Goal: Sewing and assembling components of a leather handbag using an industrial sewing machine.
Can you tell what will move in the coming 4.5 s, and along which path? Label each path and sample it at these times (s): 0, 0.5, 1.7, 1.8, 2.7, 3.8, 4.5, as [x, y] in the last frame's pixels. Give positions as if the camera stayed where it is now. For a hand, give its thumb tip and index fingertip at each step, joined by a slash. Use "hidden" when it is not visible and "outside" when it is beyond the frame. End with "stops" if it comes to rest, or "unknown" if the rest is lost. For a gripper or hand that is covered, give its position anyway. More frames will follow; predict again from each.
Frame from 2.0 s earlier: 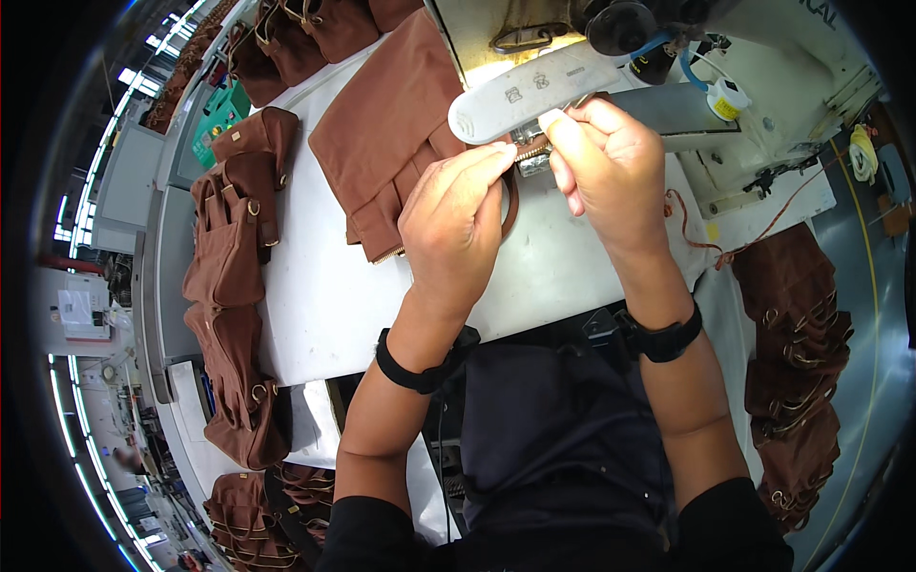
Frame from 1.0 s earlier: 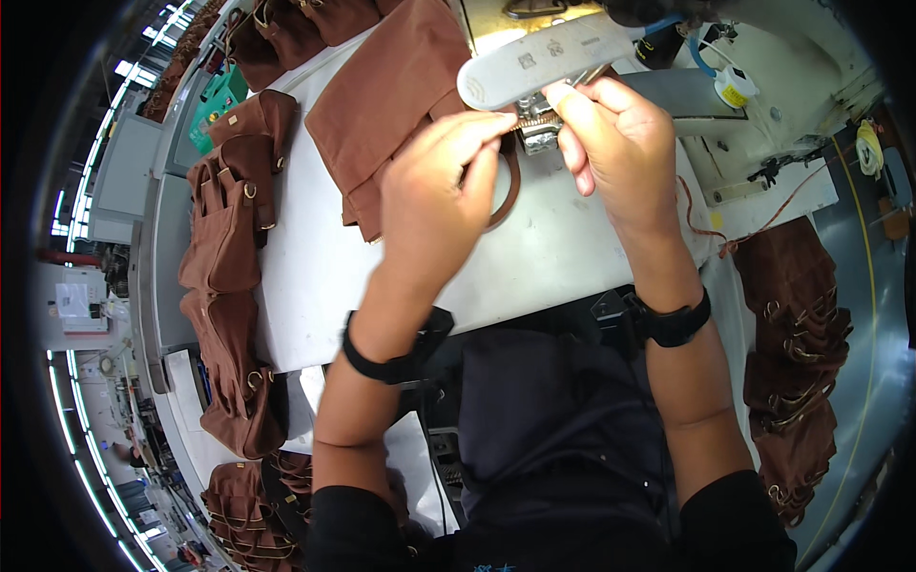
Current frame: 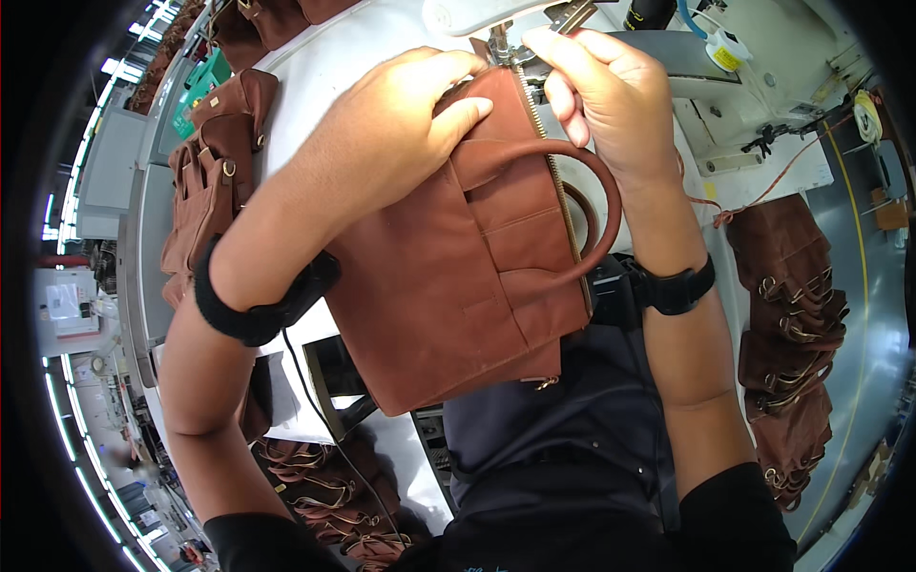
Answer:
brown leather handbag: [451, 250] [448, 245] [460, 257] [461, 258] [454, 246] [457, 271] [452, 255]
left hand: [479, 101]/[467, 97] [458, 102]/[461, 85] [459, 95]/[464, 79] [463, 99]/[468, 82] [495, 105]/[483, 66] [570, 328]/[575, 304] [536, 309]/[551, 312]
right hand: [536, 37]/[528, 59] [601, 89]/[575, 86] [506, 136]/[496, 129] [508, 131]/[495, 124] [517, 138]/[494, 123] [571, 281]/[563, 299] [567, 284]/[558, 318]

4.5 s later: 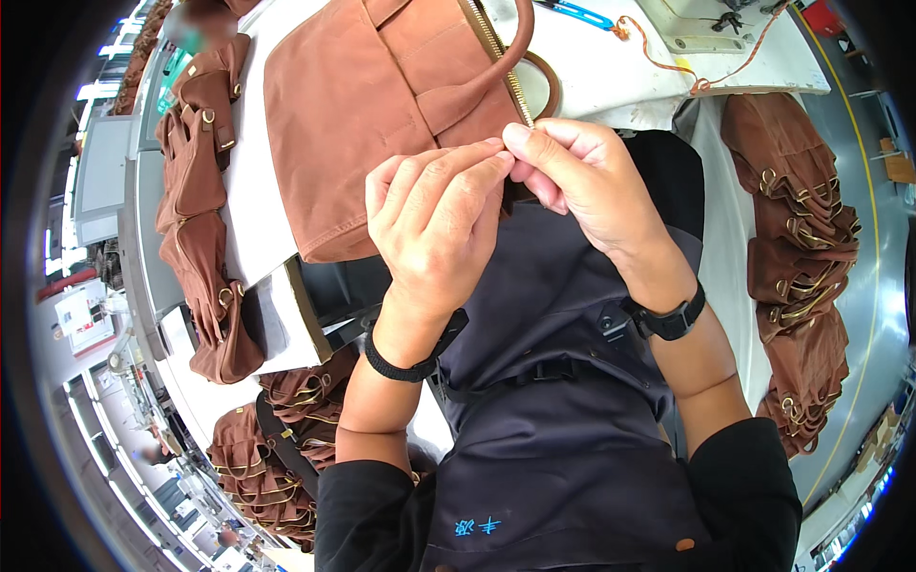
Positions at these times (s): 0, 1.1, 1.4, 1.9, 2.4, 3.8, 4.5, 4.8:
brown leather handbag: [389, 114] [382, 101] [382, 85] [384, 115] [372, 53] [341, 21] [329, 12] [326, 2]
left hand: [490, 168]/[499, 159] [488, 170]/[494, 164] [491, 184]/[500, 134] [320, 95]/[297, 41] [486, 98]/[457, 21] [451, 35]/outside [444, 24]/outside [430, 9]/outside
right hand: [511, 127]/[513, 173] [500, 128]/[514, 168] [495, 134]/[483, 160] [503, 135]/[494, 140] [513, 136]/[506, 170] [488, 56]/[473, 87] [470, 19]/[455, 46] outside/[447, 28]

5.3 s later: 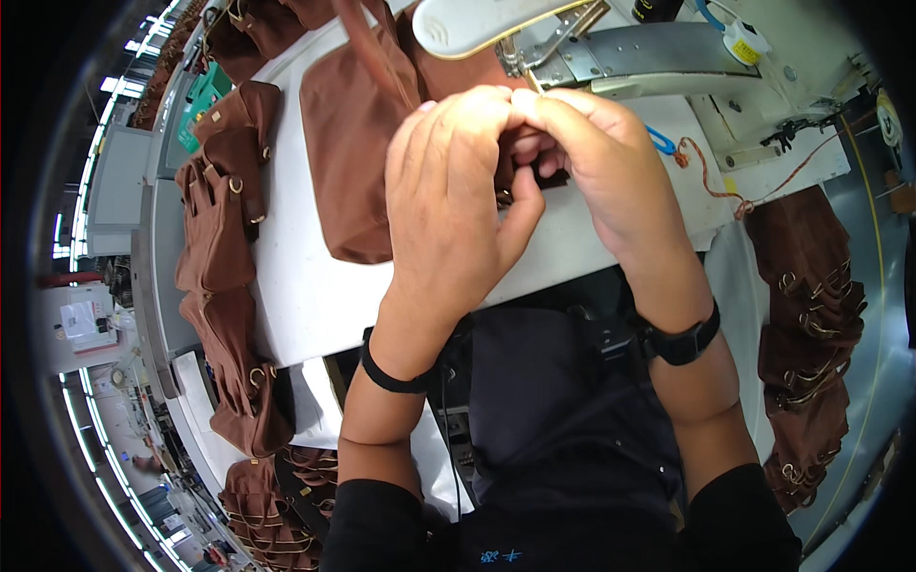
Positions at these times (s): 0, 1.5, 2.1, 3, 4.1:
brown leather handbag: [394, 122] [387, 96] [383, 89] [381, 95] [379, 97]
left hand: [512, 166]/[513, 109] [498, 128]/[503, 103] [498, 105]/[502, 86] [496, 102]/[501, 83] [492, 116]/[466, 76]
right hand: [525, 92]/[502, 119] [530, 96]/[512, 128] [567, 49]/[553, 75] [543, 43]/[555, 74] [541, 42]/[547, 70]

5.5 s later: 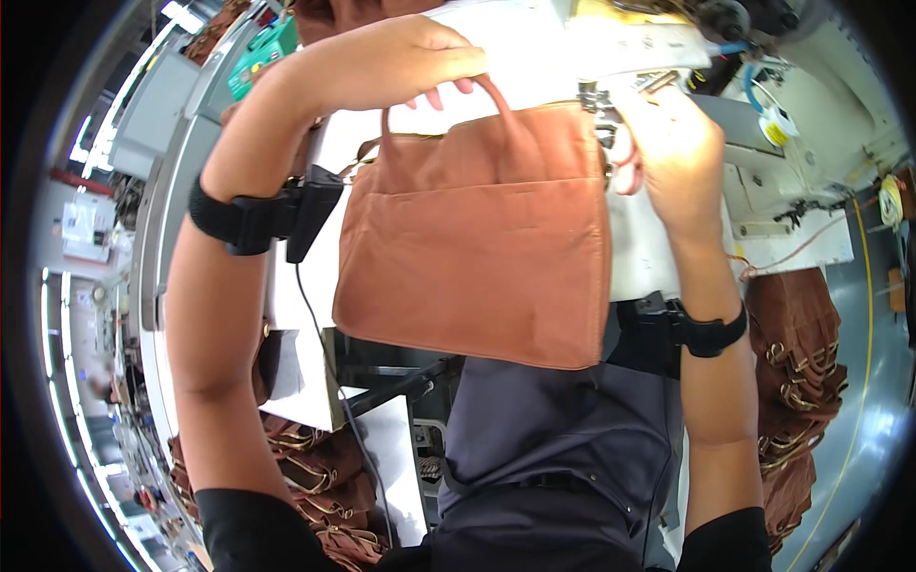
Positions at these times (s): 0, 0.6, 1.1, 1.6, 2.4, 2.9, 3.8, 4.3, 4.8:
brown leather handbag: [479, 243] [474, 243] [468, 249] [475, 240] [473, 232] [394, 285] [372, 259] stops
blue thread snips: [677, 188] [677, 188] [677, 188] [677, 188] [677, 188] [677, 188] [631, 189] [535, 200] [587, 206]
left hand: [479, 69]/[473, 86] [534, 421]/[536, 402] [454, 325]/[503, 371] [459, 326]/[493, 351] [441, 310]/[487, 347] [309, 296]/[309, 324] [259, 259]/[255, 237] [581, 516]/[580, 487] [597, 450]/[598, 415]
right hand: [621, 99]/[614, 112] [634, 94]/[624, 115] [899, 187]/[886, 157] unknown

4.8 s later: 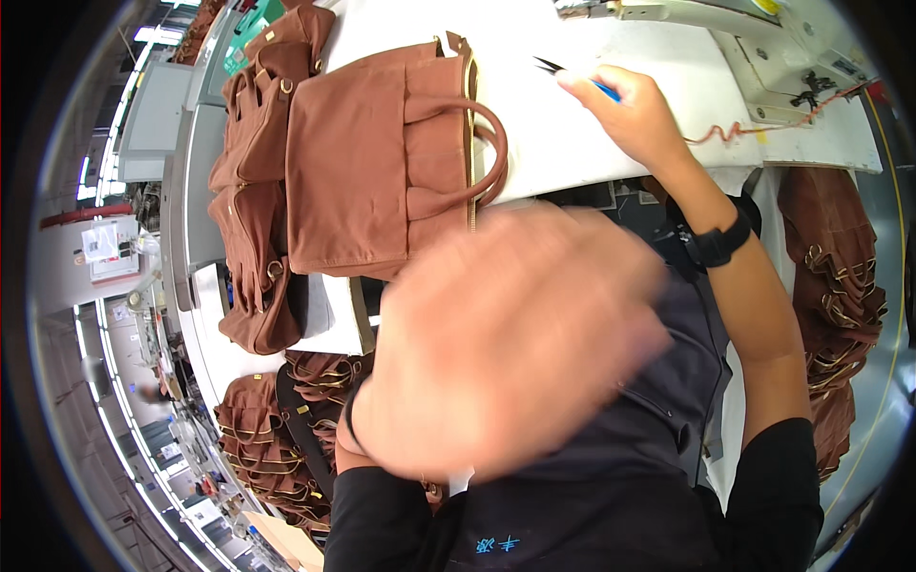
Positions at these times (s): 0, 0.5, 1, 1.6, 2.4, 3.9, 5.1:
brown leather handbag: [379, 160] [369, 166] [375, 247] [489, 331] [474, 314] [484, 326] [510, 335]
blue thread snips: [584, 82] [616, 69] [593, 105] [524, 192] [520, 212] [530, 256] [610, 219]
left hand: [618, 312]/[610, 261] [481, 199]/[464, 164] [178, 237]/[217, 229] [374, 263]/[400, 260] [476, 250]/[491, 229] [488, 267]/[506, 249] [511, 295]/[500, 277]
right hand: [561, 78]/[593, 107] [604, 81]/[604, 74] [553, 121]/[562, 85] [510, 214]/[534, 217] [505, 224]/[515, 198] [538, 257]/[539, 269] [596, 229]/[586, 220]

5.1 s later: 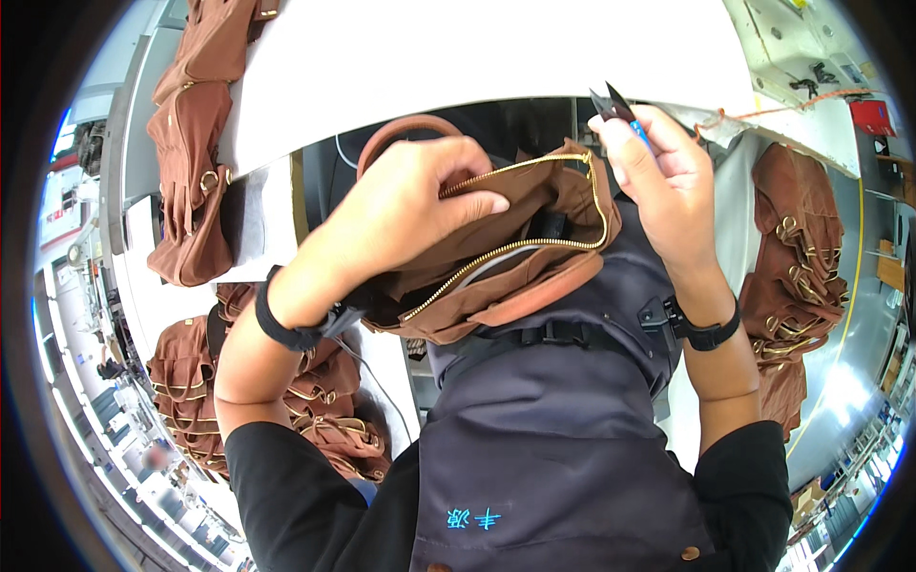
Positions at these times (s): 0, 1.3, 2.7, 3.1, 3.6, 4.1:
brown leather handbag: [487, 250] [375, 30] [393, 28] [392, 29] [380, 8] outside
blue thread snips: [627, 123] [515, 172] [557, 81] [554, 81] [545, 46] [682, 46]
left hand: [488, 206]/[475, 186] [418, 108]/[398, 94] [463, 105]/[452, 95] [461, 113]/[457, 106] [468, 127]/[455, 100] [514, 73]/[504, 18]
right hand: [603, 136]/[588, 128] [502, 139]/[482, 160] [505, 64]/[519, 94] [503, 67]/[525, 99] [491, 20]/[514, 50] [667, 43]/[678, 30]

